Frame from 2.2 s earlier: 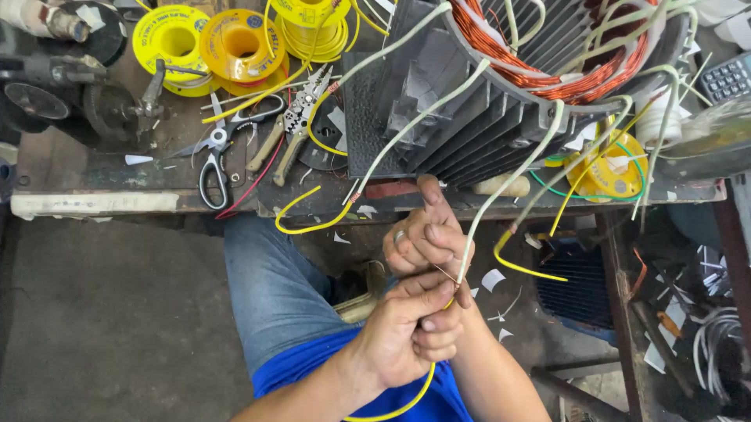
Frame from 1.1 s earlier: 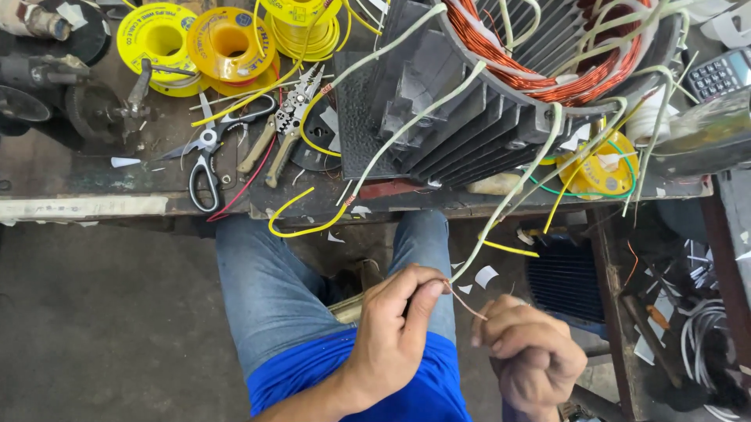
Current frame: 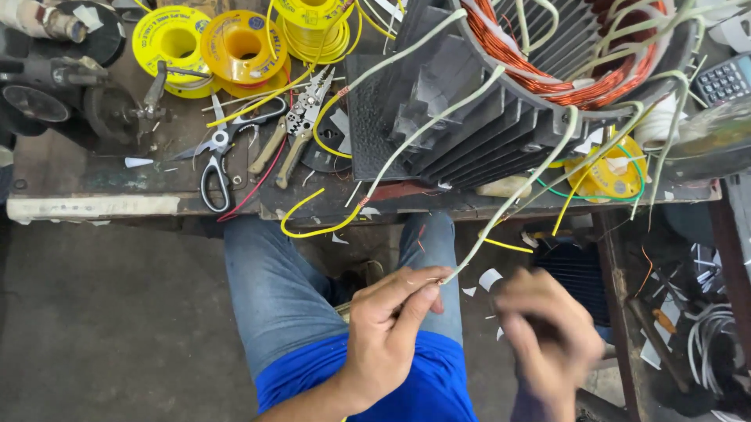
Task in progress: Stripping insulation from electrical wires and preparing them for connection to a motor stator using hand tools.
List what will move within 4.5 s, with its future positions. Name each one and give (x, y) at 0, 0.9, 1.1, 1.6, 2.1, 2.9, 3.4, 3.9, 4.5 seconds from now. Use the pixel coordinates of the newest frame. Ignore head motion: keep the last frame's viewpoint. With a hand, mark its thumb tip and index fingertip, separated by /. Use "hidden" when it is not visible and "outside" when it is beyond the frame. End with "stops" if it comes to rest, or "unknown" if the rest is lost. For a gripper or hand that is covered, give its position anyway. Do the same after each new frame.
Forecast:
pale green sleeved motor lead: (523, 188) (523, 190) (523, 188) (516, 190) (524, 190) (518, 192) (501, 193) (492, 189) (481, 183)
yellow wire piece: (345, 418) (413, 380) (420, 384) (374, 402) (360, 420) (428, 388) hidden hidden (396, 294)
left hand: (431, 288)/(451, 273) (441, 284)/(452, 302) (449, 281)/(457, 299) (434, 285)/(455, 272) (438, 282)/(454, 266) (453, 286)/(459, 303) (455, 286)/(452, 296) (429, 291)/(430, 276) (419, 285)/(414, 276)
right hand: (506, 318)/(499, 306) (499, 285)/(488, 270) (477, 248)/(467, 239) (462, 257)/(446, 205) (468, 342)/(493, 303) (495, 268)/(502, 255) (500, 306)/(491, 286) (583, 110)/(614, 87) (553, 261)/(513, 281)

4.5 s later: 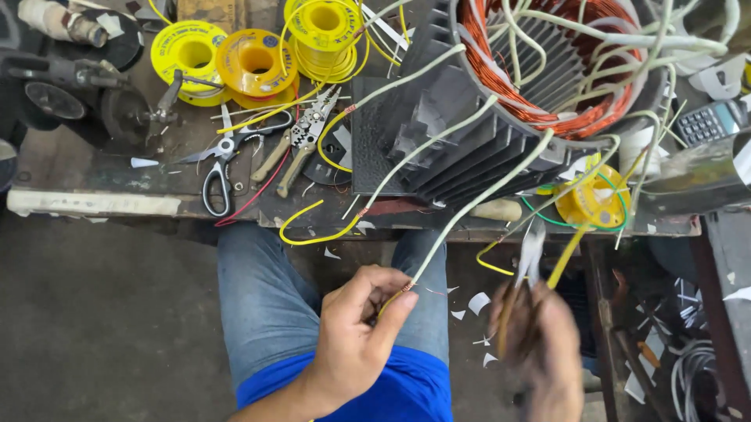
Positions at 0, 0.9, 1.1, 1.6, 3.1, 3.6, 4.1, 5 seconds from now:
pale green sleeved motor lead: (474, 204) (500, 212) (498, 211) (496, 212) (469, 207) (489, 202) (482, 196) (482, 196)
yellow wire piece: (388, 305) outside outside outside (342, 409) (317, 384) (381, 302) (381, 302)
brown-handled cutting pliers: (526, 281) (448, 366) (449, 368) (450, 362) hidden hidden hidden hidden
beige-handled wire stripper: (303, 135) (303, 135) (303, 135) (303, 135) (303, 135) (303, 135) (303, 135) (277, 313)
left hand: (411, 297)/(407, 288) (440, 318)/(451, 317) (438, 316)/(449, 315) (438, 314)/(449, 311) (418, 294)/(419, 285) (410, 305)/(420, 274) (292, 180)/(273, 149) (314, 359)/(306, 325)
right hand: (539, 284)/(501, 301) (479, 385)/(454, 405) (481, 382)/(457, 407) (479, 374)/(462, 405) (550, 168)/(568, 163) (539, 267)/(539, 252) (358, 335)/(355, 322) (297, 368)/(326, 293)

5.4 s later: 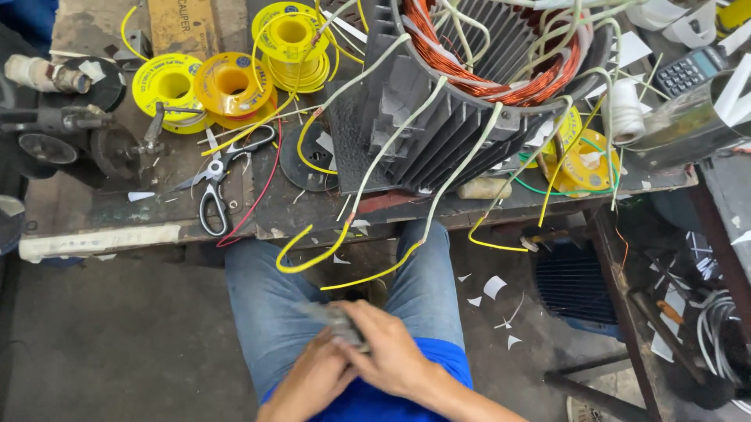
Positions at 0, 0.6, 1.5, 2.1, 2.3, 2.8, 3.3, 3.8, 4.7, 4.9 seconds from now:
pale green sleeved motor lead: (455, 170) (458, 185) (454, 189) (454, 189) (452, 186) (447, 184) (442, 184) (440, 184) (446, 186) (447, 187)
yellow wire piece: (375, 277) (413, 285) (261, 355) (264, 350) (261, 340) (265, 340) (261, 342) (253, 343) (241, 355) (242, 355)
beige-handled wire stripper: (343, 326) (453, 320) (430, 325) (429, 310) (429, 311) (439, 311) (435, 304) (432, 304) stops
left hand: (364, 365)/(365, 347) (409, 298)/(414, 298) (389, 306)/(387, 291) (385, 303)/(385, 288) (392, 301)/(384, 288) (392, 297)/(397, 289) (388, 293)/(393, 280) (381, 291)/(393, 283) (385, 288)/(405, 308) (386, 288)/(403, 307)
right hand: (338, 341)/(332, 306) (442, 346)/(436, 299) (430, 350)/(419, 299) (426, 335)/(416, 302) (427, 335)/(417, 322) (441, 331)/(430, 282) (441, 317)/(435, 271) (435, 315)/(427, 276) (426, 313)/(420, 269) (428, 311)/(420, 267)

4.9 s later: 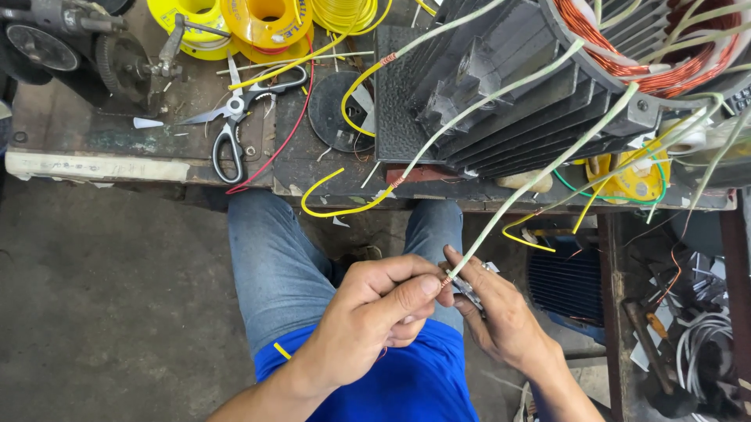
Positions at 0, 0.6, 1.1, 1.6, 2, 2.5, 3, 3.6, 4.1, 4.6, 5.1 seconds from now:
pale green sleeved motor lead: (537, 179) (532, 175) (520, 172) (519, 176) (516, 175) (515, 183) (532, 175) (533, 160) (528, 161) (506, 154) (510, 160)
yellow wire piece: (284, 352) (283, 347) (284, 346) (312, 319) (318, 308) (490, 347) (624, 392) outside (700, 370) (672, 282) (595, 315)
beige-handled wire stripper: (467, 293) (465, 285) (445, 251) (322, 137) (328, 129) stops
left hand: (434, 281)/(447, 304) (430, 276)/(441, 299) (424, 268)/(439, 269) (433, 278)/(444, 266) (445, 263)/(451, 254) (510, 262)/(517, 254) (588, 301)/(564, 300) (606, 268)/(592, 271) (553, 268)/(545, 282) (566, 238)/(551, 252) (551, 251)/(542, 254)
right hand: (452, 301)/(454, 255) (454, 292)/(453, 250) (433, 272)/(421, 269) (313, 183)/(331, 128) (337, 216)/(350, 174) (505, 298)/(493, 286) (571, 355)/(538, 342) (565, 298)/(531, 284) (573, 249)/(576, 236) (582, 297)/(571, 275) (689, 316)/(661, 273)

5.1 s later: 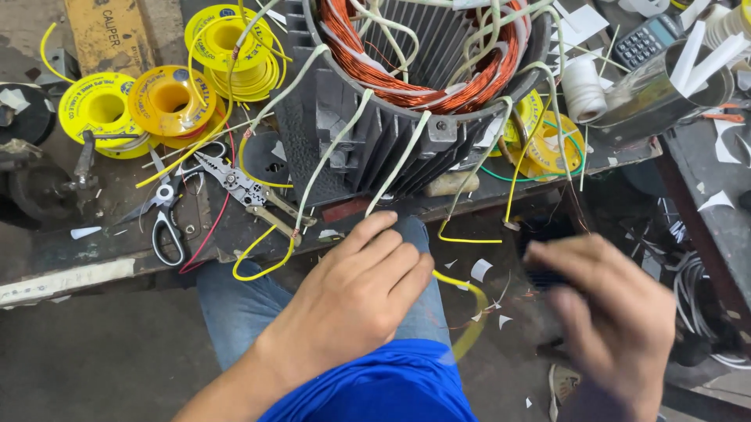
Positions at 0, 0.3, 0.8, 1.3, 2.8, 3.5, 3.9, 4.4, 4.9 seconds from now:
pale green sleeved motor lead: (386, 185) (383, 182) (366, 177) (384, 184) (394, 181) (392, 185) stops
yellow wire piece: (482, 307) (440, 303) (466, 285) (427, 293) (443, 307) (444, 304) (434, 297) stops
brown-handled cutting pliers: (514, 134) (514, 165) (515, 219) (516, 276) (432, 333) (431, 326) (426, 320) (495, 227) hidden
left hand: (422, 262)/(422, 264) (391, 262)/(409, 252) (398, 249)/(400, 242) (404, 267)/(415, 253) (418, 279)/(422, 270) (414, 271)/(420, 263) (383, 282)/(389, 271) (190, 197)/(199, 193) (161, 152)/(146, 131)
right hand: (554, 287)/(533, 252) (486, 157)/(492, 126) (503, 133)/(510, 120) (551, 327)/(514, 278) (434, 376)/(421, 371) (428, 351)/(434, 363) (422, 347)/(425, 352) (488, 241)/(486, 218) (499, 102)/(506, 90)

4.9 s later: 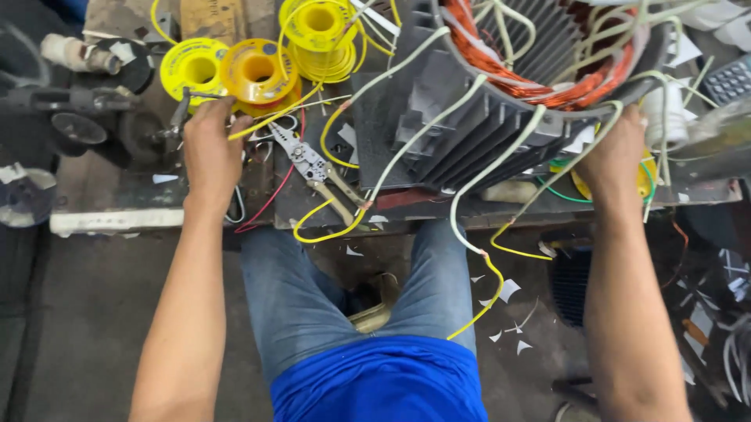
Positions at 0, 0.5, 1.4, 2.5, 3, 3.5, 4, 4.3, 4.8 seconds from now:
pale green sleeved motor lead: (480, 177) (480, 177) (480, 177) (433, 193) (420, 210) (424, 211) (431, 206) (418, 195) (426, 200)
yellow wire piece: (492, 301) (492, 301) (492, 301) (246, 347) (244, 386) (251, 382) (258, 377) (271, 383) (273, 380)
beige-handled wire stripper: (311, 165) (311, 165) (321, 177) (477, 351) (458, 332) (461, 326) (451, 327) (451, 332) (450, 335)
left hand: (245, 119)/(237, 97) (360, 239)/(370, 240) (362, 339)/(361, 349) (369, 287)/(383, 274) (373, 314)/(378, 300) (376, 314)/(381, 294) (381, 298)/(377, 288) (384, 313)/(386, 292) (386, 313)/(384, 295)
right hand: (574, 119)/(584, 108) (597, 278)/(577, 256) (345, 224)/(328, 188) (467, 408)/(442, 355) (471, 351)/(461, 294) (482, 347)/(470, 293) (461, 352)/(457, 297) (455, 349)/(456, 316) (451, 355)/(443, 306)

